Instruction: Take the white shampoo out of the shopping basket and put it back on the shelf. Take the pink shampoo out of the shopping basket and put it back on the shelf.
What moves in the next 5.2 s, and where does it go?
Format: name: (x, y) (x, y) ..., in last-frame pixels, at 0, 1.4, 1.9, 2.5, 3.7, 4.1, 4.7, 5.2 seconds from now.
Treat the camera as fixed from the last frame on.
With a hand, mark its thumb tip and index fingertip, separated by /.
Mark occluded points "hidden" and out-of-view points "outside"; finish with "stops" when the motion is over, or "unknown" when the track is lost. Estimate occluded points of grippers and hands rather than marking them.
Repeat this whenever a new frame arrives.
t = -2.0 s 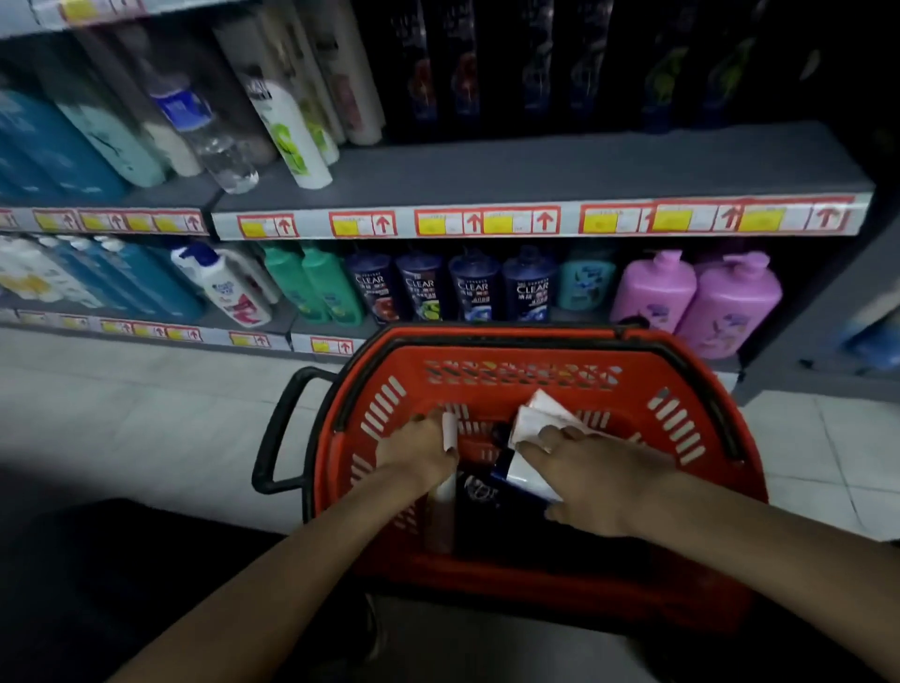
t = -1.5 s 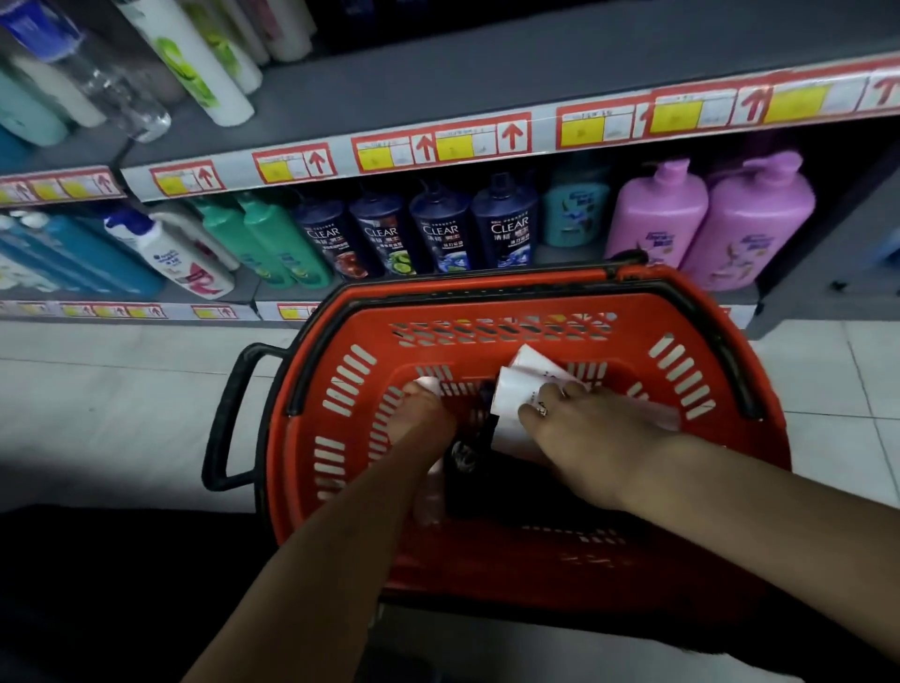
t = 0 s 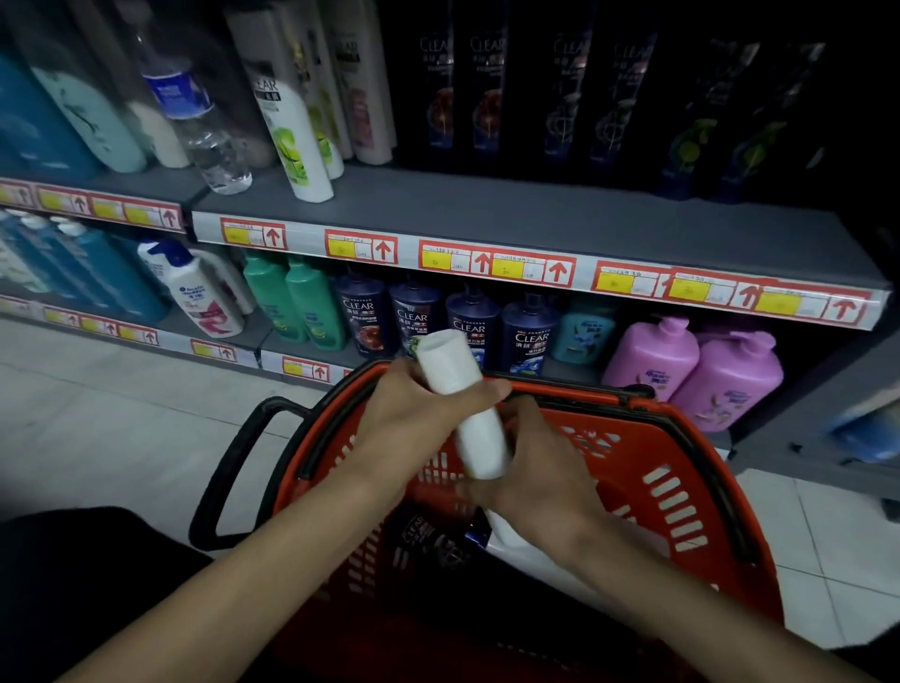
white Clear shampoo bottle with green label: (464, 404) (469, 313) (286, 183) (252, 113) (244, 129) stops
left hand: (515, 385)/(461, 378) (431, 373)/(431, 325) (294, 266)/(280, 226) (257, 205)/(254, 162) (243, 221)/(226, 169) (202, 212)/(174, 142) (429, 317)/(401, 191) (548, 521)/(555, 440)
right hand: (450, 488)/(491, 421) (441, 353)/(460, 301) (272, 239)/(287, 189) (224, 156)/(264, 124) (244, 192)/(278, 149) (226, 197)/(283, 95) (503, 360)/(563, 201) (615, 571)/(581, 465)

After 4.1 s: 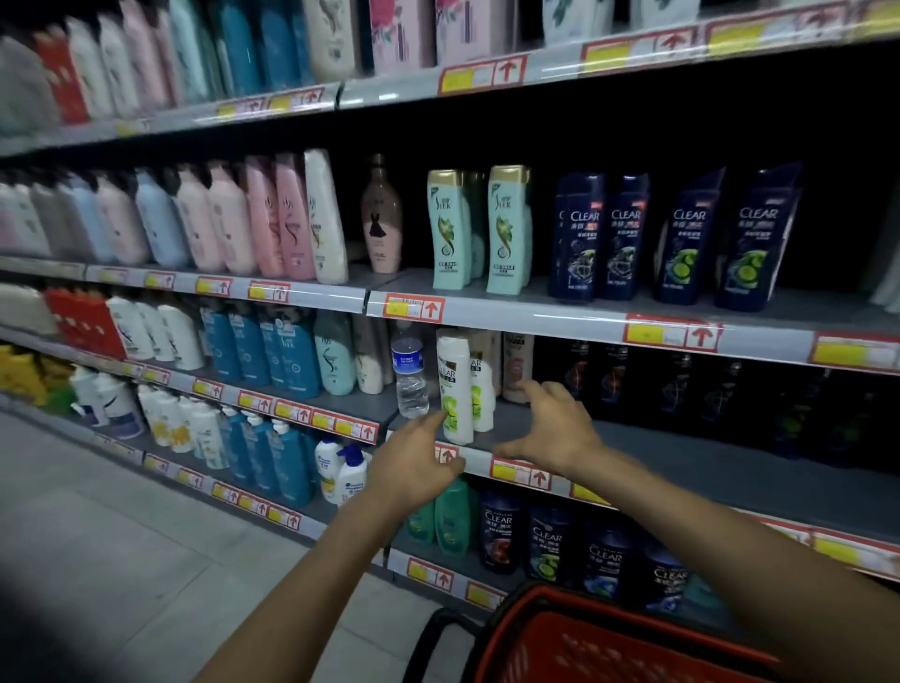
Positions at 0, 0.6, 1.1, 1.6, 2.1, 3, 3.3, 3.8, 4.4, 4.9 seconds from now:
white Clear shampoo bottle with pink label: outside outside outside outside outside outside outside outside (719, 579) (638, 504)
left hand: (464, 459)/(443, 408) (674, 573)/(623, 469) outside outside outside (734, 657)/(699, 653) (677, 586)/(680, 641) (699, 604)/(706, 634) (769, 602)/(732, 567) (648, 506)/(631, 504)
right hand: (486, 453)/(517, 388) (724, 615)/(734, 484) outside outside outside outside outside outside/(728, 674) (747, 618)/(745, 550) (645, 557)/(651, 521)

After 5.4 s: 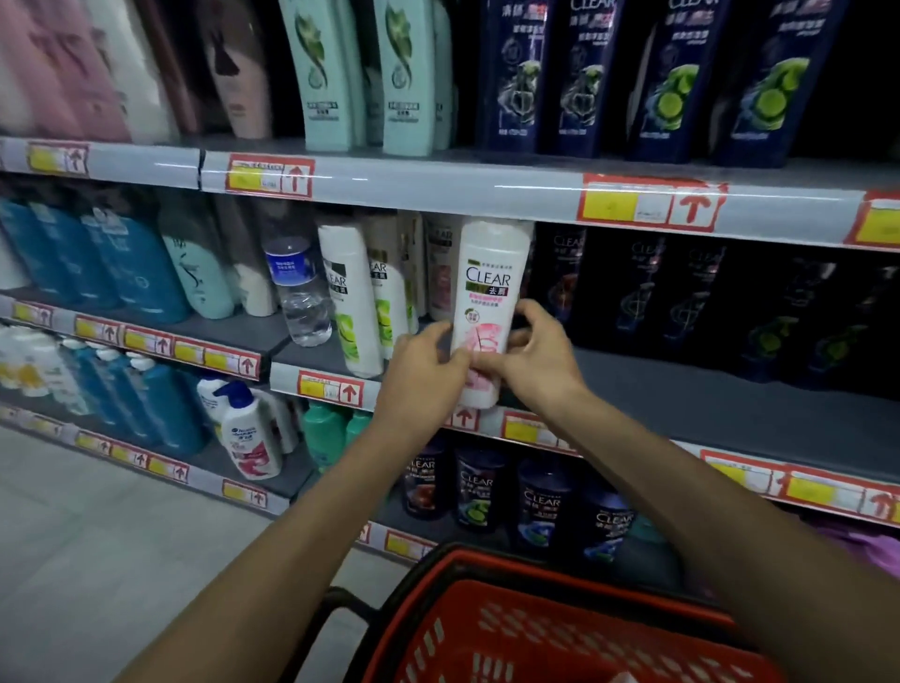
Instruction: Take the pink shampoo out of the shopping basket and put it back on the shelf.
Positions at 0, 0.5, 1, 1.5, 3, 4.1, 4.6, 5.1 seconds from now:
white Clear shampoo bottle with pink label: (488, 313) (454, 269) (450, 274) (447, 285) stops
white Clear shampoo bottle with pink label: hidden hidden hidden hidden outside outside outside (644, 622)
left hand: (473, 341)/(471, 325) (447, 340)/(441, 305) (458, 357)/(451, 321) (473, 385)/(459, 306) outside (610, 546)/(638, 659) (611, 581)/(627, 637) (652, 603)/(647, 586)
right hand: (466, 361)/(492, 322) (439, 309)/(462, 274) (440, 317)/(470, 301) (492, 393)/(513, 319) outside outside/(678, 675) outside/(664, 679) outside/(639, 574)

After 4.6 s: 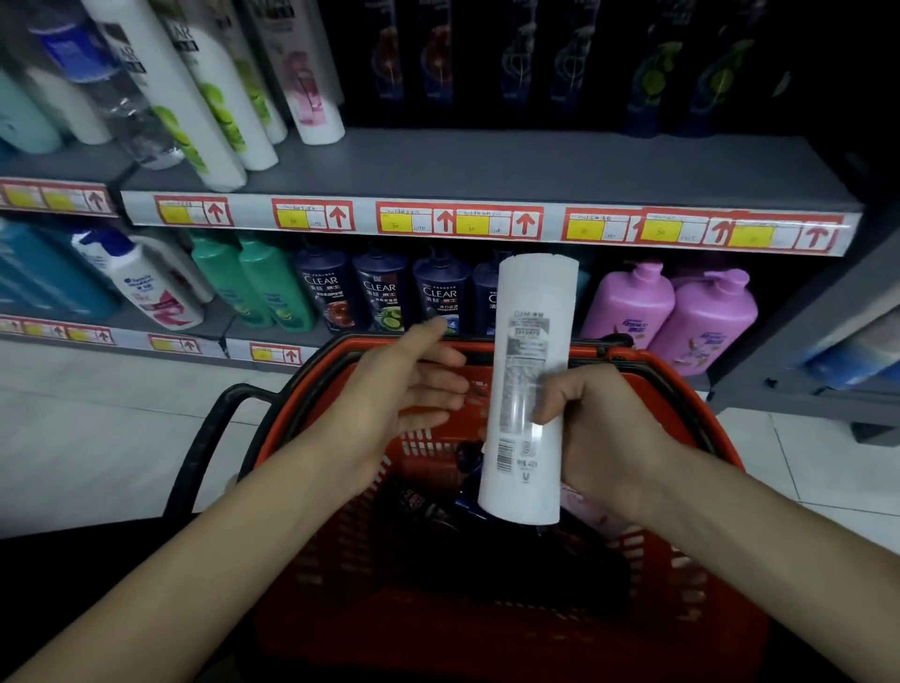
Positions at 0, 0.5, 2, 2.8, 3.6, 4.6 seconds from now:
white Clear shampoo bottle with pink label: (529, 390) (447, 330) (284, 45) (291, 76) stops
left hand: (444, 319)/(465, 363) (457, 318)/(467, 313) (286, 136)/(276, 85) (293, 172)/(262, 89) (514, 454)/(514, 354) (508, 489)/(527, 443)
right hand: (539, 422)/(490, 385) (470, 386)/(451, 299) (272, 116)/(318, 86) (346, 194)/(371, 72) (610, 563)/(568, 412) (664, 572)/(617, 514)

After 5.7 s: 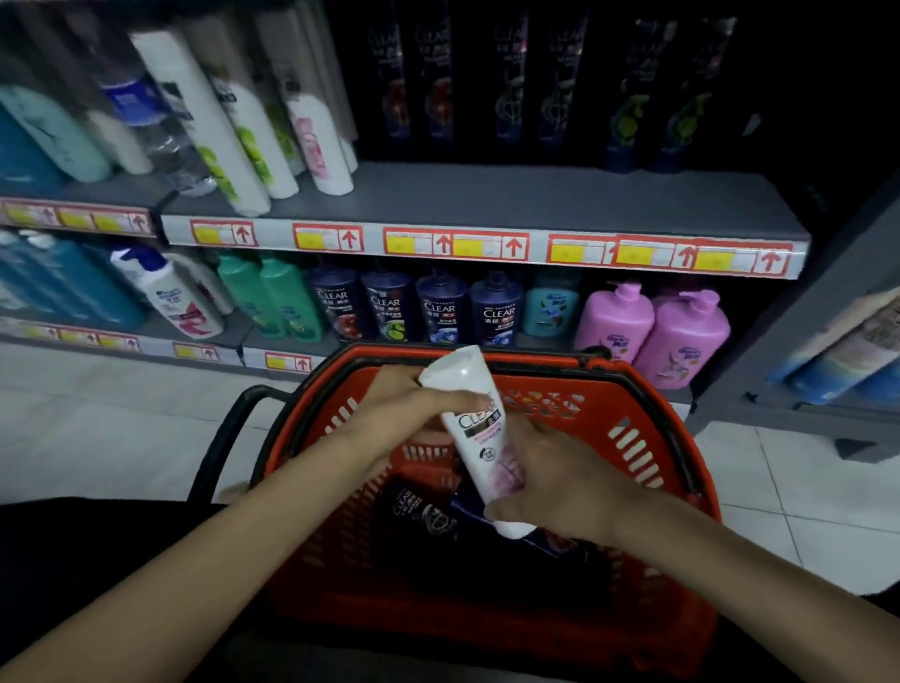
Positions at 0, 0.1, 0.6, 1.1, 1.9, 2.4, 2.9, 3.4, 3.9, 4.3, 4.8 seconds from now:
white Clear shampoo bottle with pink label: (481, 441) (478, 427) (484, 408) (496, 376) (330, 232) (302, 114) (295, 124) (295, 129) (285, 133) stops
left hand: (486, 409)/(477, 397) (481, 392)/(471, 391) (451, 328)/(455, 370) (451, 341)/(459, 353) (317, 244)/(312, 232) (280, 145)/(274, 120) (281, 153)/(281, 139) (289, 187)/(279, 160) (300, 199)/(273, 124) (364, 209)/(335, 103) (462, 408)/(452, 320)
right hand: (486, 512)/(494, 419) (471, 496)/(491, 405) (472, 440)/(486, 399) (490, 394)/(474, 378) (327, 293)/(323, 249) (291, 174)/(304, 130) (292, 172)/(303, 137) (298, 189)/(326, 143) (339, 212)/(363, 119) (430, 270)/(462, 122) (550, 468)/(562, 345)

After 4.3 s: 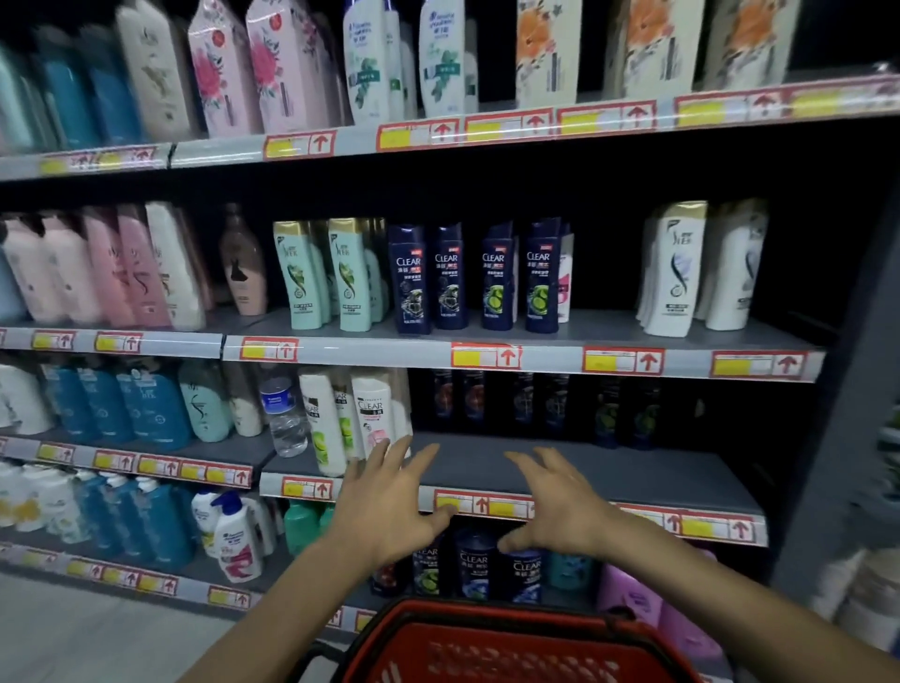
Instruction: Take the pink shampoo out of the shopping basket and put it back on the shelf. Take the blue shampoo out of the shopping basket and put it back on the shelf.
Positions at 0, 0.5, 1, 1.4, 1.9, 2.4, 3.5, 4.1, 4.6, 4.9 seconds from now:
dark blue Clear shampoo bottle: hidden outside outside outside outside outside (539, 659) (530, 620) (483, 584) (472, 559)
left hand: (452, 503)/(435, 435) (517, 670)/(502, 581) outside outside outside (542, 670)/(524, 650) (433, 561)/(464, 602) (516, 593)/(505, 599) (485, 550)/(484, 560) (468, 531)/(468, 530)
right hand: (493, 546)/(507, 444) outside/(591, 607) outside outside outside outside/(561, 673) (541, 670)/outside (526, 651)/(527, 629) (505, 637)/(508, 586) (472, 631)/(489, 584)

